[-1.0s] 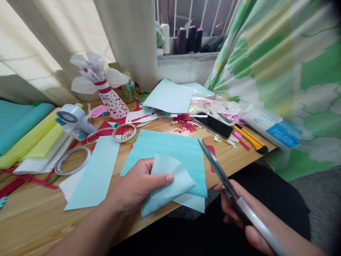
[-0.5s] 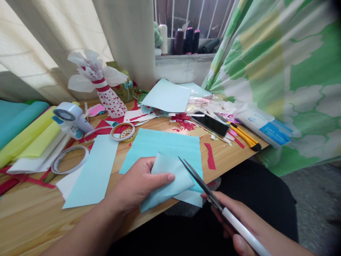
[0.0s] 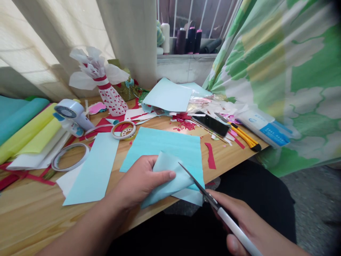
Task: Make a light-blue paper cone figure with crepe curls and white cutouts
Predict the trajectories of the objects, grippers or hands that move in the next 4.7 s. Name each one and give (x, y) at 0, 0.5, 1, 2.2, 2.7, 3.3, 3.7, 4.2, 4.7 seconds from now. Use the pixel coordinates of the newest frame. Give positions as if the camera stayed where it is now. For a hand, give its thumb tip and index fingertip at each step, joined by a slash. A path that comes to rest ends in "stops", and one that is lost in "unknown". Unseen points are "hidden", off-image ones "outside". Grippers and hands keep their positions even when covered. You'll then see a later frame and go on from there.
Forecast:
light-blue paper cone: (167, 179) (167, 180) (167, 180) (168, 186) (168, 187) (168, 189) (168, 190) (170, 194) (164, 179)
white-handled scissors: (220, 211) (218, 207) (219, 208) (218, 207) (218, 208) (216, 207) (213, 207) (214, 206) (216, 150)
left hand: (178, 173)/(172, 175) (177, 172)/(173, 174) (178, 176)/(173, 174) (180, 179)/(177, 176) (181, 178)/(180, 175) (180, 178)/(177, 179) (182, 182)/(180, 180) (183, 186)/(181, 184) (173, 163)/(167, 146)
right hand: (226, 252)/(198, 192) (219, 246)/(197, 192) (232, 254)/(200, 193) outside/(201, 197) outside/(204, 197) outside/(194, 195) outside/(193, 192) outside/(197, 195) (219, 155)/(218, 142)

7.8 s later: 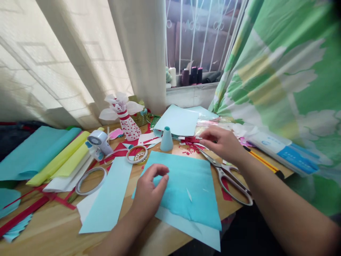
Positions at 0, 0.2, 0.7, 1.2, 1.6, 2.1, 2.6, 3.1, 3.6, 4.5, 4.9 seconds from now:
light-blue paper cone: (167, 139) (167, 139) (173, 135) (190, 181) (186, 202) (177, 190) (179, 192) (188, 209) stops
white-handled scissors: (224, 171) (224, 171) (224, 171) (224, 171) (224, 171) (221, 170) (242, 181) (255, 234) (256, 246) stops
left hand: (166, 174)/(167, 172) (166, 149)/(165, 141) (172, 130)/(164, 126) (194, 200)/(185, 177) (204, 219)/(200, 207) (188, 188)/(185, 182) (189, 194)/(186, 185) (197, 216)/(197, 198) (197, 218)/(198, 198) stops
right hand: (201, 139)/(201, 140) (213, 150)/(213, 151) (218, 160)/(215, 149) (198, 180)/(202, 149) (191, 201)/(189, 159) (227, 178)/(224, 168) (243, 192)/(237, 174) outside/(234, 215) outside/(239, 224) outside/(228, 222) outside/(232, 226)

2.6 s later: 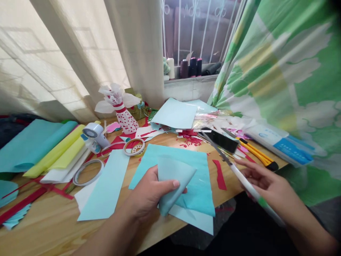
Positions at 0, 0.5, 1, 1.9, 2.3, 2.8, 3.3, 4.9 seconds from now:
light-blue paper cone: (173, 182) (181, 197) (180, 198) (180, 197) (180, 197) (182, 201) (184, 205) (181, 199)
white-handled scissors: (236, 171) (245, 218) (245, 229) (245, 229) (247, 230) (246, 231) (239, 230) (232, 178)
left hand: (182, 183)/(180, 175) (189, 203)/(191, 187) (189, 205)/(192, 187) (187, 205)/(191, 188) (186, 206)/(191, 187) (188, 212)/(194, 190) (189, 215)/(197, 192) (190, 216)/(190, 173)
right hand: (236, 181)/(231, 164) outside/(226, 202) outside/(231, 210) outside/(220, 208) outside/(223, 212) outside/(231, 214) outside/(213, 208) (231, 183)/(226, 167)

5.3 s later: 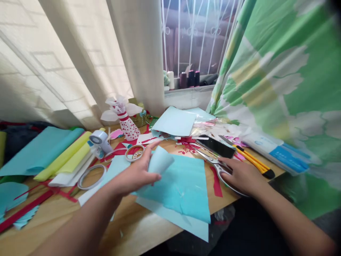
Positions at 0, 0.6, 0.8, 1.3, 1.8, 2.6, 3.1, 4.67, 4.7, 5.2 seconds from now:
light-blue paper cone: (157, 166) (158, 144) (159, 138) stops
turquoise crepe paper sheet: (176, 181) (176, 181) (176, 181) (176, 181) (176, 181) (176, 181) (176, 181) (169, 194) (171, 193) (180, 172)
pale-blue rectangular card: (175, 217) (175, 217) (175, 217) (175, 217) (175, 217) (175, 217) (175, 217) (165, 225) (167, 224) (122, 206)
left hand: (163, 175)/(159, 141) (165, 142)/(165, 138) (167, 134)/(166, 132) (159, 134)/(164, 131) (153, 152)/(154, 150) (157, 205)/(161, 186) (156, 203)/(160, 188) (153, 218)/(159, 224) (151, 217)/(158, 222) (70, 226)/(81, 220)
right hand: (223, 170)/(219, 159) (223, 172)/(217, 162) (222, 171)/(217, 161) (222, 171)/(218, 160) (221, 170)/(218, 162) (197, 220)/(187, 215) (202, 216)/(195, 213) (204, 220)/(201, 216) (205, 221)/(200, 216) (207, 161)/(205, 162)

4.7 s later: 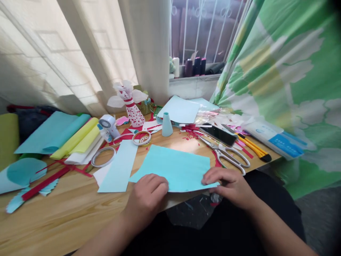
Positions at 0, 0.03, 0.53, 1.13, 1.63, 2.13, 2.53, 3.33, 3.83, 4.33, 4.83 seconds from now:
turquoise crepe paper sheet: (176, 170) (177, 169) (185, 153) (184, 171) (176, 175) (168, 170) (170, 158) (171, 163) (172, 162) (177, 165) (176, 170)
pale-blue rectangular card: (173, 193) (175, 191) (134, 178) (101, 180) (88, 180) stops
left hand: (163, 186)/(168, 191) (161, 186)/(168, 189) (93, 189)/(104, 183) (95, 188)/(102, 172) (169, 201)/(172, 168) (166, 190)/(166, 165) (166, 197)/(167, 170) (155, 184)/(152, 188) (149, 174)/(151, 178) (139, 157)/(148, 154) (132, 149)/(133, 146)
right hand: (208, 188)/(205, 185) (208, 189)/(204, 185) (211, 141)/(209, 142) (201, 143)/(204, 145) (196, 150)/(194, 142) (204, 169)/(193, 168) (201, 155)/(200, 156) (197, 175)/(195, 173) (199, 170)/(200, 172) (204, 173)/(204, 175) (216, 183)/(206, 183)

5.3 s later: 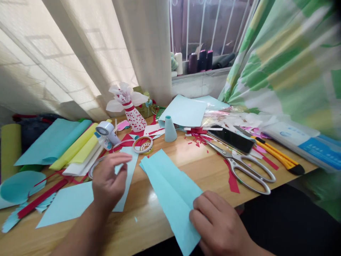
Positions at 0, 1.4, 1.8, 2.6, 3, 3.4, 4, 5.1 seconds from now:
turquoise crepe paper sheet: (175, 193) (179, 182) (181, 183) (179, 188) (168, 182) (183, 178) (177, 182) (179, 180)
left hand: (129, 166)/(132, 160) outside/(170, 235) (165, 240)/(164, 242) (161, 238)/(169, 241) (184, 228)/(181, 241) (161, 193)/(164, 199) (150, 202)/(150, 205) (148, 181)/(151, 173)
right hand: (199, 216)/(199, 229) (220, 200)/(215, 202) (225, 208)/(215, 205) (224, 212)/(212, 209) (209, 231)/(197, 213) (227, 202)/(226, 208) (220, 192)/(217, 193) (212, 168)/(205, 165)

